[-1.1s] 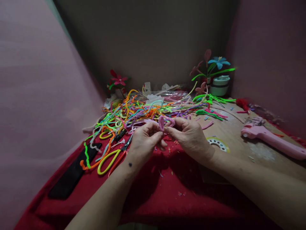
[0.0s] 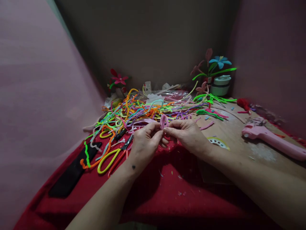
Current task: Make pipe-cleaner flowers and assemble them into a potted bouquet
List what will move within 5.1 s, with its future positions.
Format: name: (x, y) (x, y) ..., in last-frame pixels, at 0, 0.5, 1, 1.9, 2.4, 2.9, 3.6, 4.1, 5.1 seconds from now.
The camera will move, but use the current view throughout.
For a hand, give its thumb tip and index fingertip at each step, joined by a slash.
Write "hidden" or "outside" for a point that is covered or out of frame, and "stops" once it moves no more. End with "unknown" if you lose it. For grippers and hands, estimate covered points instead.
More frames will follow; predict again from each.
pink pipe-cleaner petal: (164, 123) (166, 126) (168, 128) (170, 131) (168, 125) (165, 126) (163, 126) (165, 128) (162, 135)
left hand: (166, 131)/(168, 128) (165, 132)/(169, 131) (162, 135)/(165, 138) (170, 139)/(167, 146) (167, 133)/(166, 134) (159, 134)/(163, 136) (166, 130)/(166, 133) (168, 133)/(169, 135) (163, 130)/(162, 133)
right hand: (164, 129)/(166, 136) (166, 124)/(167, 130) (166, 123)/(169, 129) (168, 123)/(175, 130) (166, 126)/(169, 132) (166, 131)/(166, 130) (165, 132)/(165, 129) (169, 135)/(169, 141) (159, 141)/(162, 150)

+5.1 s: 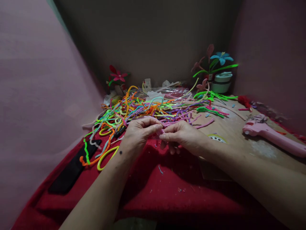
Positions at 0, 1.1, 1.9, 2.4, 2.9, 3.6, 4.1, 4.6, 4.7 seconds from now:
pink pipe-cleaner petal: (162, 132) (162, 132) (164, 124) (162, 127) (162, 125) (163, 131) (167, 122) stops
left hand: (163, 126)/(162, 129) (164, 125)/(161, 131) (167, 130)/(161, 135) (166, 137)/(168, 142) (164, 135)/(166, 140) (165, 126)/(166, 132) (167, 131)/(167, 133) (161, 134)/(162, 140) (162, 130)/(163, 134)
right hand: (159, 138)/(162, 147) (158, 138)/(162, 145) (162, 132)/(166, 136) (160, 133)/(165, 141) (161, 133)/(167, 141) (163, 139)/(169, 144) (164, 127)/(168, 134) stops

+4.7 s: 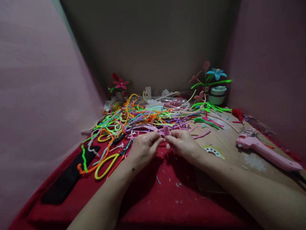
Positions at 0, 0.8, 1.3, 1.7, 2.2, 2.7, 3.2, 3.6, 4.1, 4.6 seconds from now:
pink pipe-cleaner petal: (166, 132) (162, 146) (159, 144) (166, 130) (168, 129) (177, 125) (168, 128) (166, 129) (166, 128) (161, 135)
left hand: (162, 140)/(163, 145) (159, 142)/(161, 144) (157, 136)/(157, 139) (164, 139)/(162, 139) (173, 142)/(169, 147) (177, 150)/(176, 158) (164, 136)/(167, 140) (162, 132)/(163, 140) (164, 131)/(163, 138) (161, 138)/(162, 139)
right hand: (165, 138)/(169, 146) (163, 151)/(169, 159) (158, 150)/(166, 156) (164, 135)/(169, 139) (166, 133)/(172, 138) (172, 125)/(178, 130) (165, 132)/(172, 139) (164, 132)/(166, 139) (164, 132)/(168, 138) (161, 141)/(164, 146)

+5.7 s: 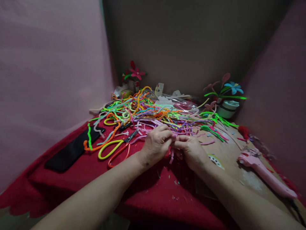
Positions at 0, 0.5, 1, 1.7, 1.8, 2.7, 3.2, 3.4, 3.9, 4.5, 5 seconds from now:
pink pipe-cleaner petal: (174, 137) (173, 141) (180, 131) (183, 130) (184, 129) (184, 128) (185, 128) (185, 128) (185, 128) (179, 132) (178, 133)
left hand: (175, 136)/(177, 142) (171, 130)/(172, 136) (177, 134)/(174, 135) (181, 147)/(179, 146) (181, 147)/(179, 146) (181, 148)/(179, 149) (181, 145)/(180, 149) (181, 146)/(180, 147) (182, 144)/(179, 147) (175, 133)/(171, 137) (179, 137)/(174, 143)
right hand: (172, 146)/(178, 149) (169, 148)/(176, 152) (177, 134)/(182, 138) (178, 132)/(180, 136) (178, 132)/(181, 137) (179, 131)/(182, 135) (181, 131)/(183, 134) (180, 131)/(184, 135) (180, 131)/(183, 136) (177, 135)/(178, 136) (179, 130)/(179, 138)

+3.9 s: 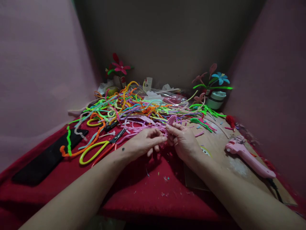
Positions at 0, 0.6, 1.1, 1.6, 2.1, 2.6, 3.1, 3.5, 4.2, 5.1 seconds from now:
pink pipe-cleaner petal: (171, 122) (165, 128) (164, 128) (165, 128) (163, 128) (164, 127) (171, 126) (171, 125) (168, 130) (171, 125)
left hand: (168, 139)/(166, 143) (161, 129)/(157, 133) (166, 132)/(161, 139) (164, 136)/(156, 141) (164, 135)/(161, 139) (164, 134)/(161, 139) (166, 138)/(164, 140) (166, 138)/(163, 143) (158, 146)/(161, 147) (159, 143)/(163, 140)
right hand: (166, 126)/(170, 131) (163, 131)/(165, 131) (165, 125)/(165, 134) (168, 124)/(165, 130) (163, 128)/(161, 134) (163, 128)/(163, 136) (168, 127)/(167, 134) (168, 126)/(167, 132) (163, 132)/(162, 137) (164, 126)/(166, 132)

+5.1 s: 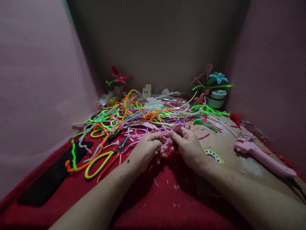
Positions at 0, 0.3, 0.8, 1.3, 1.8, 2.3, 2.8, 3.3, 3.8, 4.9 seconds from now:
pink pipe-cleaner petal: (175, 129) (177, 127) (175, 126) (175, 126) (175, 125) (177, 124) (178, 125) (180, 126) stops
scissors with yellow and red handles: (111, 158) (111, 158) (111, 158) (111, 158) (111, 158) (115, 154) (105, 159) (134, 155) (147, 149) (148, 149)
left hand: (164, 149)/(168, 145) (168, 143)/(166, 148) (166, 138)/(163, 144) (166, 137)/(163, 140) (166, 140)/(163, 140) (124, 150)/(122, 150) (100, 165)/(104, 154) (126, 163)/(132, 147) (137, 156)/(141, 144) (140, 155)/(143, 148)
right hand: (168, 131)/(171, 136) (169, 130)/(171, 136) (166, 135)/(166, 140) (166, 135)/(167, 142) (166, 136)/(165, 140) (168, 134)/(170, 135) (169, 134)/(167, 137) stops

